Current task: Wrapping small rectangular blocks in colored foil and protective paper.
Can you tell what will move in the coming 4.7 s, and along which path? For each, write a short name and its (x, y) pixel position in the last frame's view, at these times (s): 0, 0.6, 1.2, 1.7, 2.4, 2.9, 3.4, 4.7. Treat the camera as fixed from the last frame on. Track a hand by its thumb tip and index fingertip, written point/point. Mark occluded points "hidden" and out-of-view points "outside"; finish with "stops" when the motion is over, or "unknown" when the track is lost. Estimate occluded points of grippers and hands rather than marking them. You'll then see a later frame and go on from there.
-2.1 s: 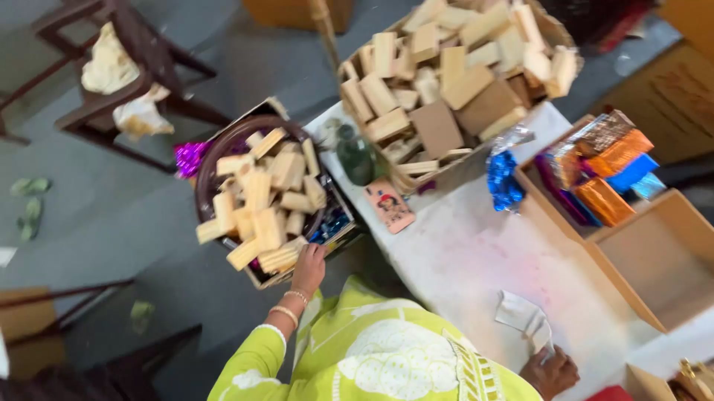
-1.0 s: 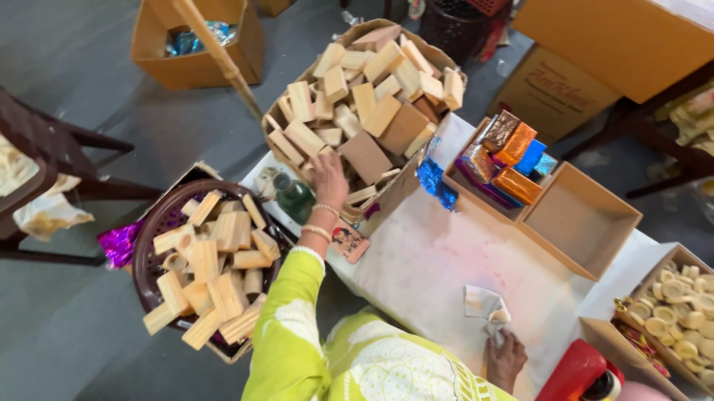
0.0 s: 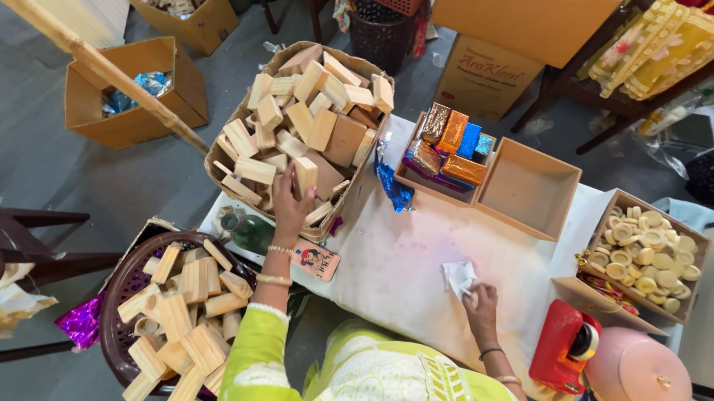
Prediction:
white wiping cloth: (460, 278) (425, 247) (425, 256) (422, 272) (467, 299) (484, 310) (523, 348) (515, 317)
wooden block box with swivel lid: (305, 177) (387, 251) (409, 260) (403, 265) (427, 300) (449, 319) (447, 284) (439, 267)
left hand: (313, 186)/(294, 161) (373, 242)/(383, 233) (407, 253)/(417, 245) (407, 257)/(411, 247) (435, 283)/(438, 281) (459, 325)/(460, 315) (468, 287)/(465, 271) (438, 296)/(441, 293)
right hand: (462, 296)/(471, 287) (431, 256)/(438, 242) (413, 285)/(418, 281) (434, 279)/(437, 278) (469, 301)/(469, 292) (488, 316)/(483, 306) (523, 345)/(529, 342) (629, 267)/(640, 268)

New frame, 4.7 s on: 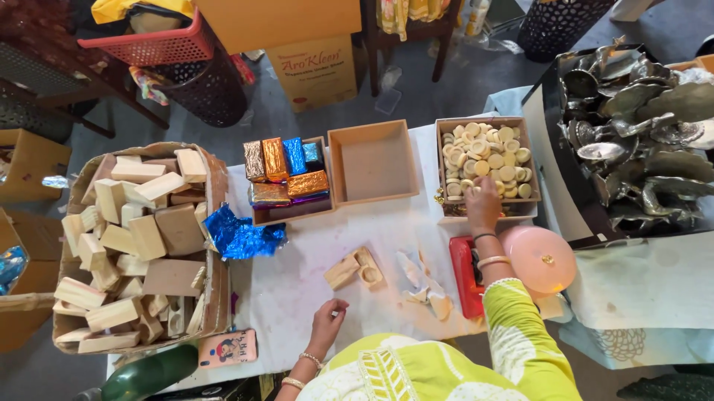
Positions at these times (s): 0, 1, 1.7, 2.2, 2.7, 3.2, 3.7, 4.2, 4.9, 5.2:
wooden block box with swivel lid: (355, 270) (355, 270) (355, 270) (342, 273) (352, 275) (362, 269) (368, 252) stops
left hand: (345, 309)/(346, 305) (335, 329)/(334, 308) (336, 329)/(333, 313) (336, 329)/(333, 313) (338, 298)/(322, 273) (362, 310)/(346, 281) (298, 376)/(295, 363) outside outside outside
right hand: (468, 186)/(476, 183) (357, 260)/(360, 257) (365, 278)/(365, 271) (347, 287)/(345, 262) (365, 295)/(373, 268) (365, 287)/(367, 276) (384, 285)/(386, 281) stops

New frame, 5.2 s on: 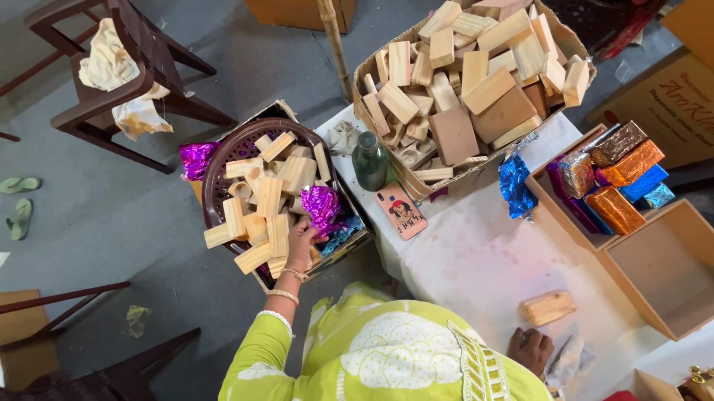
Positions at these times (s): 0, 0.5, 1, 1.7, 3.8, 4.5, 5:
purple foil sheet with silver back: (320, 207) (344, 223) (355, 228) (394, 235) (547, 337) (586, 339) (587, 334)
left hand: (318, 225)/(316, 232) (349, 251)/(349, 243) (355, 261)/(354, 250) (361, 236)/(352, 222) unknown
right hand: (518, 330)/(526, 332) (467, 291)/(472, 286) (370, 246)/(361, 238) (421, 252)/(421, 245) (581, 348)/(589, 349) (638, 394)/(632, 372) (616, 384)/(617, 372)

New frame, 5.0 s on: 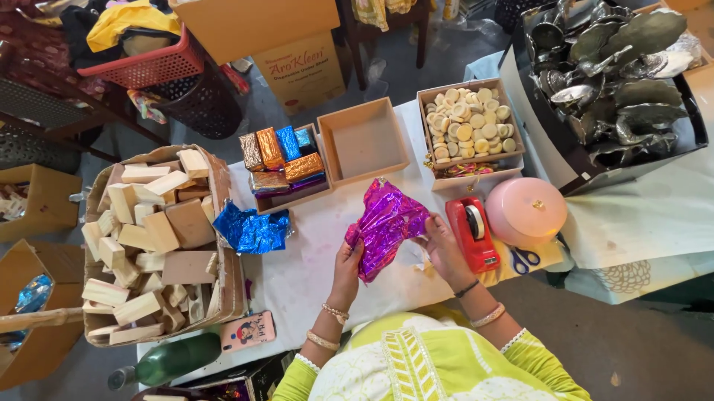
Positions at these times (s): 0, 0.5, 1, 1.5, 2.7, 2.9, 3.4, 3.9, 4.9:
purple foil sheet with silver back: (386, 226) (390, 227) (394, 244) (363, 274) (370, 266) (370, 259) (359, 275) (355, 263) (342, 277)
left hand: (361, 241)/(367, 227) (386, 258)/(389, 255) (384, 263)/(387, 252) (363, 250)/(367, 249) (356, 268)/(362, 263) (341, 268)/(343, 262) (349, 266)/(346, 258) (314, 256)/(321, 262) (336, 242)/(334, 244)
right hand: (427, 221)/(421, 215) (415, 223)/(417, 221) (428, 215)/(429, 207) (392, 244)/(385, 238) (390, 231)/(387, 232) (387, 221)/(385, 222) (352, 248)/(354, 242) (370, 219)/(367, 228) (351, 259)/(346, 253)

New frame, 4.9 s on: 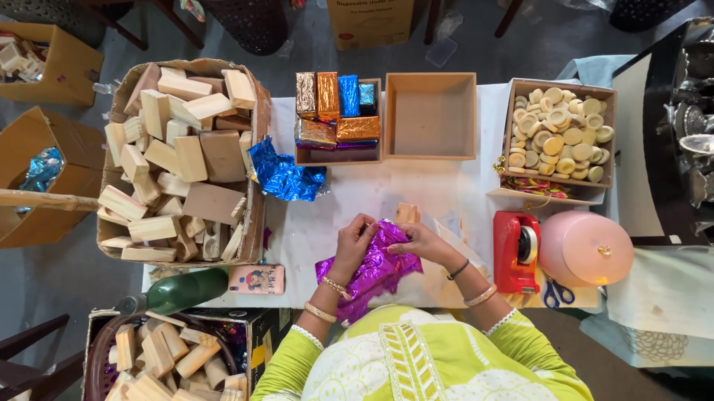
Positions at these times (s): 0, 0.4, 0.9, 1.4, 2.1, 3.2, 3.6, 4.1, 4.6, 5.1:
wooden block box with swivel lid: (407, 214) (404, 213) (401, 212) (397, 211) (394, 211) (366, 226) stops
purple foil sheet with silver back: (374, 265) (360, 252) (359, 228) (354, 232) (358, 234) (369, 233) stops
left hand: (377, 226)/(374, 226) (353, 237)/(353, 230) (382, 255)/(382, 241) (371, 258)/(375, 238) (381, 254)/(383, 233) (375, 250)/(366, 234) (377, 258)/(375, 248) (380, 261)/(372, 240) (373, 275)/(375, 264) (388, 289)/(390, 272)
right hand: (389, 248)/(384, 240) (393, 221)/(386, 215) (394, 212)/(389, 203) (395, 226)/(404, 196) (396, 230)/(409, 205) (376, 238)/(370, 217) (373, 245)/(371, 220) (380, 246)/(370, 219) (377, 247)/(372, 215) (375, 247)/(373, 216)

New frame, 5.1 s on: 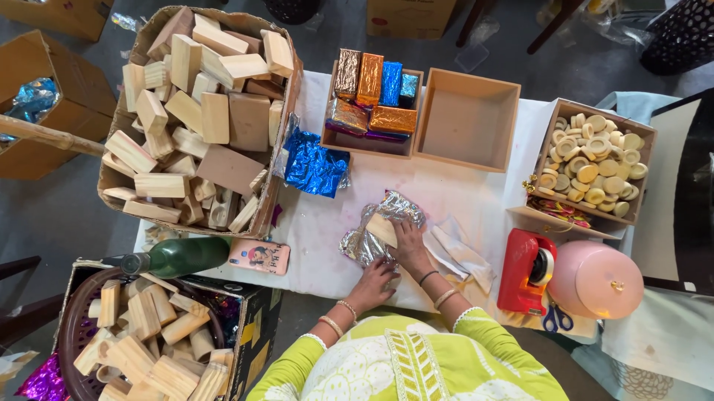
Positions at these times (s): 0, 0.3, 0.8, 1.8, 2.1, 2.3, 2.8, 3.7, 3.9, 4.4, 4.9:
wooden block box with swivel lid: (382, 229) (386, 230) (389, 229) (394, 227) (393, 227) (394, 226) (403, 222) (397, 227) stops
purple foil sheet with silver back: (380, 232) (382, 235) (387, 240) (389, 241) (389, 241) (391, 240) (395, 239) (394, 242) (394, 240) (394, 237) (391, 226)
left hand: (393, 292)/(398, 276) (373, 258)/(377, 249) (371, 232)/(375, 211) (377, 239)/(379, 229) (363, 235)/(364, 227) (365, 228)/(370, 216) (387, 233)/(392, 221) (384, 242)/(391, 235) (384, 243)/(391, 234) (383, 243)/(391, 233) (390, 249)/(388, 233)
right hand: (386, 248)/(390, 217) (403, 228)/(416, 209) (407, 224)/(410, 219) (410, 240)/(402, 232) (410, 241)/(401, 232) (409, 245)/(402, 231) (410, 246)/(402, 231) (414, 238)/(411, 226) (414, 243)/(414, 235) (408, 261)/(405, 249) (405, 226)/(411, 221)

